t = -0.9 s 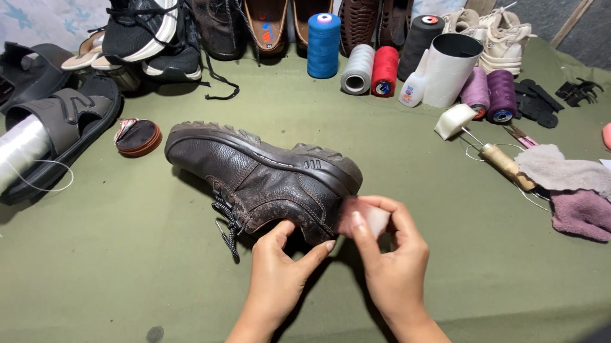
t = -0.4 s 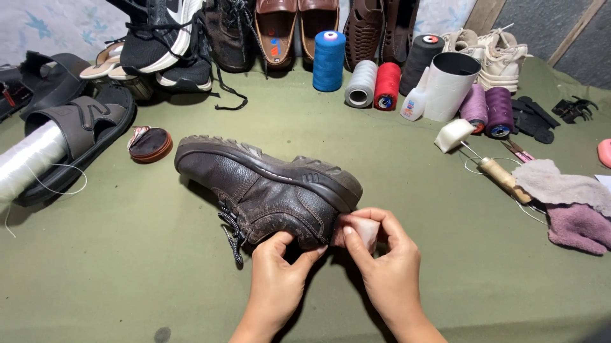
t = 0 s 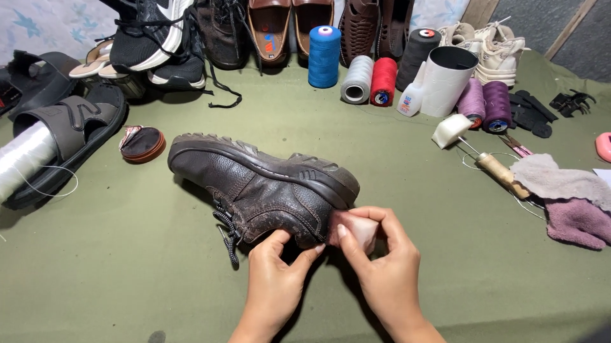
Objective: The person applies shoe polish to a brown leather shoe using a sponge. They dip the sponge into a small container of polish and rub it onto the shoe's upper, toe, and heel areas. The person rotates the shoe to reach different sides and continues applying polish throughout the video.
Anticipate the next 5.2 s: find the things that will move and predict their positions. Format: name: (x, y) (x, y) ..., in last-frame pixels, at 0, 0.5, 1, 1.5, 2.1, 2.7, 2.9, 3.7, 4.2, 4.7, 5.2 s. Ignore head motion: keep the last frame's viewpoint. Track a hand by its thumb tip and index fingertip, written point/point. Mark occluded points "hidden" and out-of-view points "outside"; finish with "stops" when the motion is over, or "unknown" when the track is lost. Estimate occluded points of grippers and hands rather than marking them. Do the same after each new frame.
brown leather lace-up shoe: (265, 191) (265, 191) (265, 187) (263, 182) (265, 181) (265, 182) (266, 182) (301, 167) (297, 171) (292, 174) (292, 193)
polish-stained white sponge: (353, 230) (346, 235) (362, 209) (356, 202) (350, 234) (365, 218) (351, 223) (404, 212) (417, 207) (430, 206) (379, 223)
left hand: (322, 244)/(317, 240) (322, 245)/(317, 238) (333, 244)/(307, 251) (321, 240)/(308, 248) (320, 245)/(307, 250) (324, 241)/(313, 242) (326, 242)/(309, 248) (314, 215)/(316, 215) (336, 230)/(326, 220) (307, 214)/(283, 200) (314, 247)/(316, 258)
right hand: (341, 231)/(347, 220) (333, 238)/(338, 221) (355, 218)/(370, 191) (344, 211)/(356, 189) (333, 237)/(336, 223) (347, 224)/(355, 202) (338, 227)/(342, 209) (398, 211)/(417, 192) (417, 208)/(430, 192) (432, 207)/(445, 192) (364, 236)/(389, 201)

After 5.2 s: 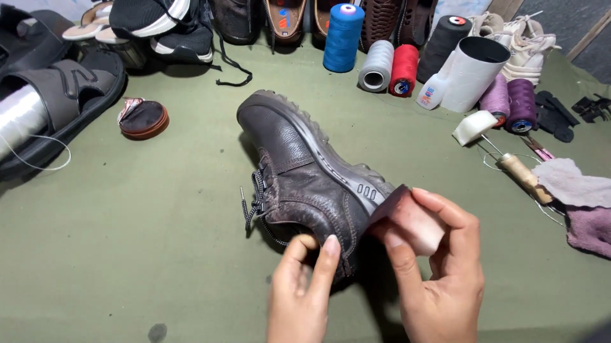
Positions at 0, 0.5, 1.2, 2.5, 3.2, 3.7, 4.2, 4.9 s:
brown leather lace-up shoe: (307, 183) (295, 180) (300, 181) (292, 174) (318, 164) stops
polish-stained white sponge: (409, 221) (345, 203) (364, 224) (335, 191) (389, 182) (380, 182) (381, 184) (384, 185)
left hand: (330, 242)/(329, 253) (335, 264)/(320, 242) (336, 263)/(318, 254) (339, 234)/(325, 198) (367, 214)/(354, 181) (368, 212)/(359, 181) (350, 200)/(349, 177) (351, 200)/(355, 177)
right hand: (392, 235)/(421, 198) (331, 219)/(340, 169) (344, 239)/(356, 209) (322, 202)/(333, 170) (375, 193)/(411, 176) (373, 188)/(394, 162) (374, 189)/(397, 165) (377, 192)/(399, 167)

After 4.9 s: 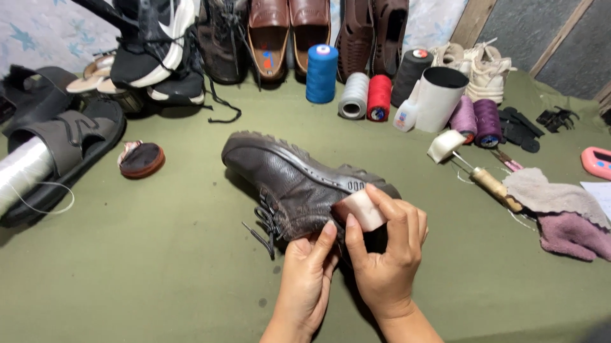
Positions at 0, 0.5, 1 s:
polish-stained white sponge: (360, 210) (369, 215) (387, 273)
right hand: (355, 216)/(372, 192) (363, 225)/(380, 199) (387, 239)/(400, 202)

